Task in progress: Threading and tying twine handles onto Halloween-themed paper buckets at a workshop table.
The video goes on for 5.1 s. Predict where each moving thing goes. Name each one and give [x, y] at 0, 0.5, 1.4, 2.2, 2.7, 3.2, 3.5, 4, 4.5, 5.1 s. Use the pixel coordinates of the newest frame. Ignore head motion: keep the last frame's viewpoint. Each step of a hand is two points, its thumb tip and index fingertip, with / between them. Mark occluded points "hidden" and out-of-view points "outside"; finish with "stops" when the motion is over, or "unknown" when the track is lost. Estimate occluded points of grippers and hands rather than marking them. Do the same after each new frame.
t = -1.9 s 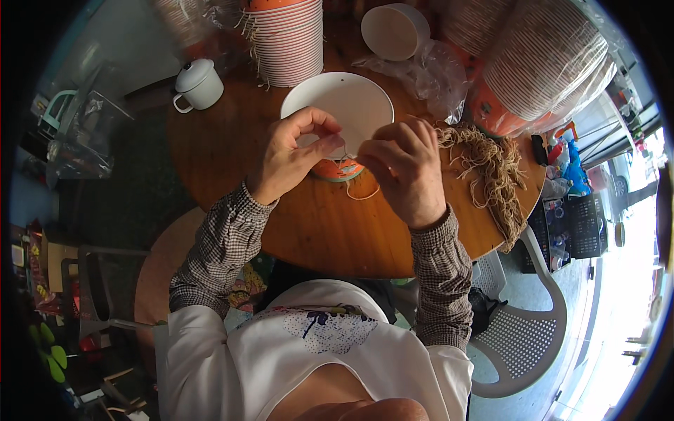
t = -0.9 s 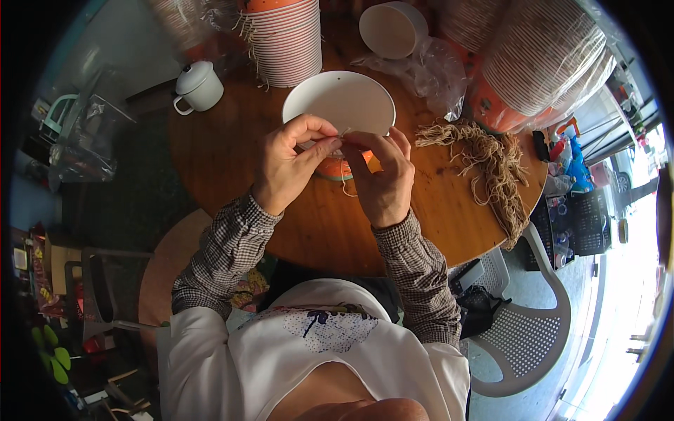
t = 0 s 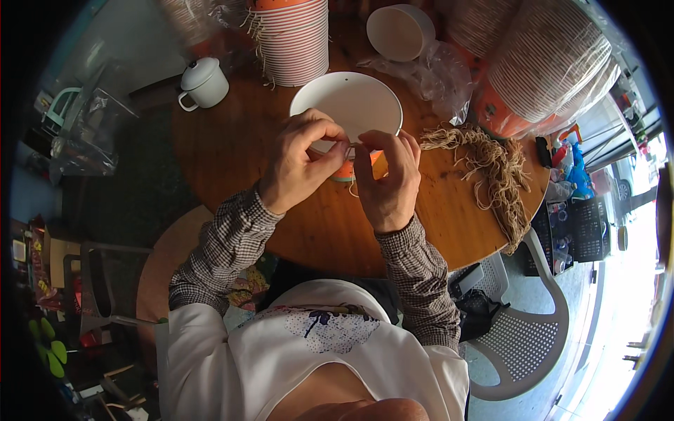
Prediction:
orange paper bucket with white interior: [347, 123] [347, 123] [348, 122] [347, 121] [347, 121] [345, 125] [354, 129] [332, 164] stops
single strand of twine: [352, 154] [351, 153] [359, 151] [370, 169] [358, 151] [362, 142] [388, 130] [382, 140] [348, 158] [388, 159]
left hand: [341, 143]/[343, 136] [342, 139]/[345, 143] [334, 145]/[331, 139] [363, 151]/[370, 136] [357, 140]/[354, 137] [353, 157]/[348, 156] [347, 164]/[345, 161] [330, 156]/[336, 144] [393, 211]/[391, 192] [370, 198]/[365, 193]
right hand: [362, 148]/[366, 141] [357, 150]/[363, 142] [379, 155]/[384, 150] [381, 150]/[385, 147] [362, 157]/[361, 157] [416, 104]/[398, 114] [480, 105]/[449, 90] [475, 129]/[451, 110] [427, 154]/[406, 137] [432, 174]/[424, 168]

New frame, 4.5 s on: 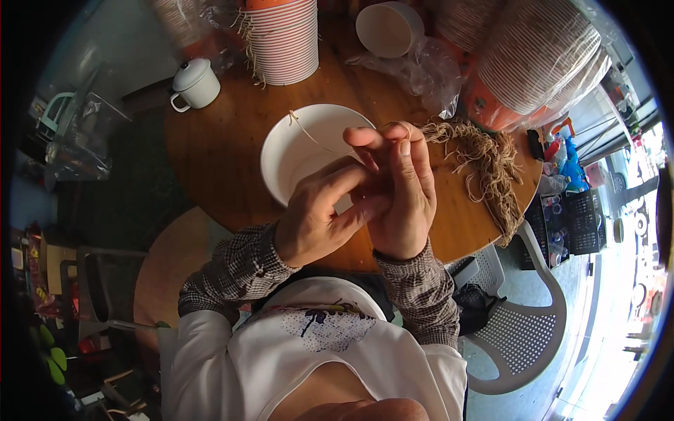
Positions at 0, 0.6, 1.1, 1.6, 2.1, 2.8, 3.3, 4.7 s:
orange paper bucket with white interior: [318, 159] [318, 159] [318, 159] [318, 159] [318, 159] [318, 159] [324, 161] [334, 146]
single strand of twine: [335, 151] [376, 151] [356, 154] [352, 153] [356, 155] [361, 156] [349, 155] [345, 140]
left hand: [381, 202]/[379, 183] [358, 190]/[354, 184] [344, 191]/[343, 183] [368, 188]/[350, 188] [361, 187]/[356, 180] [374, 192]/[374, 185] [353, 215]/[358, 180] [343, 186]/[354, 163]
right hand: [413, 144]/[391, 128] [420, 165]/[413, 159] [358, 197]/[362, 188] [363, 194]/[367, 190] [371, 195]/[379, 190] [383, 199]/[392, 197] [392, 197]/[390, 193] [365, 189]/[361, 189]

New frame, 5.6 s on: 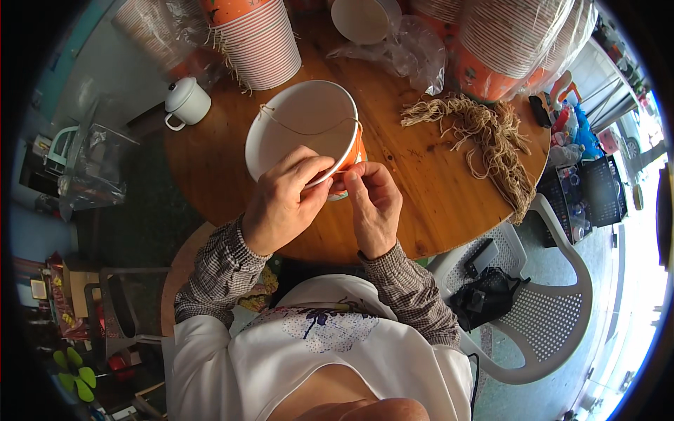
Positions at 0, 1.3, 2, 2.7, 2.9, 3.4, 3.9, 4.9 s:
single strand of twine: [321, 133] [318, 157] [311, 155] [313, 131] [319, 145] [321, 151] [324, 148] [298, 148]
left hand: [326, 178]/[330, 159] [311, 154]/[310, 148] [315, 169]/[311, 155] [315, 158]/[315, 140] [316, 161]/[319, 135] [318, 167]/[309, 108] [319, 170]/[318, 126] [278, 168]/[271, 165]
right hand: [353, 174]/[349, 171] [328, 167]/[329, 154] [340, 159]/[337, 149] [327, 165]/[322, 142] [337, 160]/[327, 135] [348, 140]/[342, 126] [349, 153]/[350, 147] [327, 164]/[328, 156]

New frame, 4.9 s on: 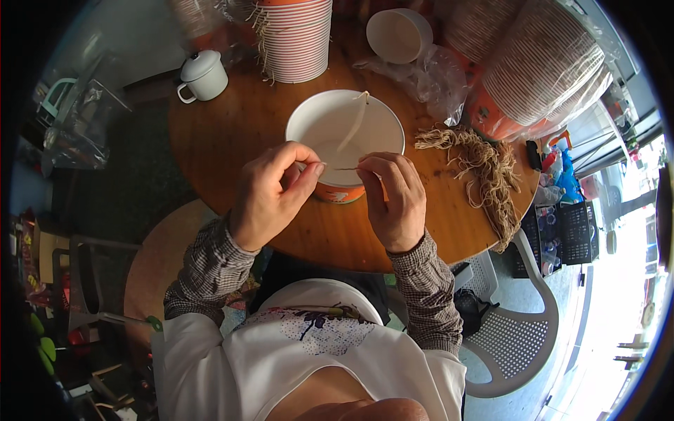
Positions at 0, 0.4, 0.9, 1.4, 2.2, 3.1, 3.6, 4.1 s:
orange paper bucket with white interior: [344, 145] [345, 146] [352, 151] [360, 150] [358, 151] stops
single strand of twine: [341, 152] [346, 146] [362, 139] [378, 142] [373, 143] [373, 144] [375, 149] [366, 142]
left hand: [317, 166]/[312, 161] [324, 167]/[331, 165] [324, 172]/[331, 171] [326, 162]/[327, 156] [331, 168]/[333, 165] [339, 173]/[336, 167] [323, 195]/[327, 191] [352, 176]/[350, 162]
right hand: [363, 172]/[368, 166] [346, 186]/[343, 171] [346, 171]/[344, 158] [347, 173]/[352, 167] [355, 175]/[359, 167] [362, 173]/[364, 166] [369, 171]/[373, 165] [363, 173]/[365, 157]

